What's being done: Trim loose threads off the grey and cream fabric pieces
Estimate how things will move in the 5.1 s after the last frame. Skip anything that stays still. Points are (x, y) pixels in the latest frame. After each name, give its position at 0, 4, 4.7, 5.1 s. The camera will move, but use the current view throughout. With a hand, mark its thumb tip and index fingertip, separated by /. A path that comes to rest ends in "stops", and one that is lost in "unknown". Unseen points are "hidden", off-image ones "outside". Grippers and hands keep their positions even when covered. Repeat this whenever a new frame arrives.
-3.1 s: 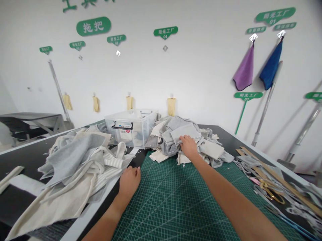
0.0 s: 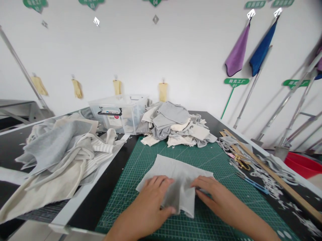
grey fabric piece: (177, 179) (193, 198) (196, 195) (200, 198)
left hand: (175, 213)/(178, 184) (160, 185)/(161, 190) (198, 158)/(196, 157) (210, 156)/(210, 154)
right hand: (197, 191)/(189, 188) (235, 185)/(232, 185) (210, 156)/(210, 159) (211, 157)/(206, 157)

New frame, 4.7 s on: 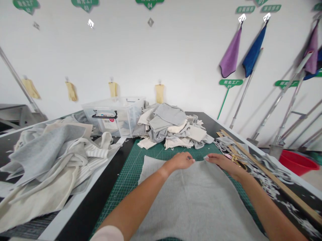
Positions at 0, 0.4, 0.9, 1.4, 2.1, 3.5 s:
blue-handled thread snips: hidden hidden hidden hidden (256, 187) (218, 160)
left hand: (195, 161)/(193, 159) (206, 158)/(207, 156) (206, 161)/(206, 161) (203, 158)/(204, 157) (203, 162)/(203, 159) (207, 157)/(208, 155)
right hand: (207, 158)/(207, 161) (207, 159)/(203, 160) (210, 157)/(209, 159) (222, 156)/(222, 158) (242, 180)/(246, 179) (212, 156)/(219, 160)

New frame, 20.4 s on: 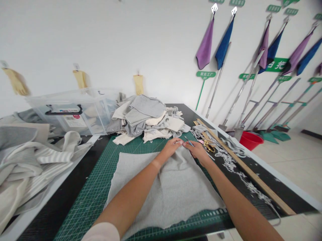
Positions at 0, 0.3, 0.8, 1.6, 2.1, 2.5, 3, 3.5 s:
grey fabric piece: (168, 188) (167, 188) (164, 187) (156, 188) (155, 188) (150, 189) (152, 189) (154, 188)
blue-handled thread snips: (190, 142) (193, 143) (192, 144) (196, 141) (171, 137) (128, 141) (126, 149) (126, 149)
left hand: (182, 142)/(184, 143) (180, 148)/(178, 147) (158, 156)/(157, 156) (121, 159)/(112, 170) (118, 155)/(119, 155) (116, 153)/(118, 154) (116, 154)/(117, 157) (117, 154)/(119, 154)
right hand: (184, 144)/(185, 147) (188, 142)/(188, 145) (190, 145)/(190, 148) (193, 142)/(192, 144) (166, 139)/(168, 141) (123, 143)/(124, 146) (119, 153)/(121, 154) (119, 153)/(123, 152)

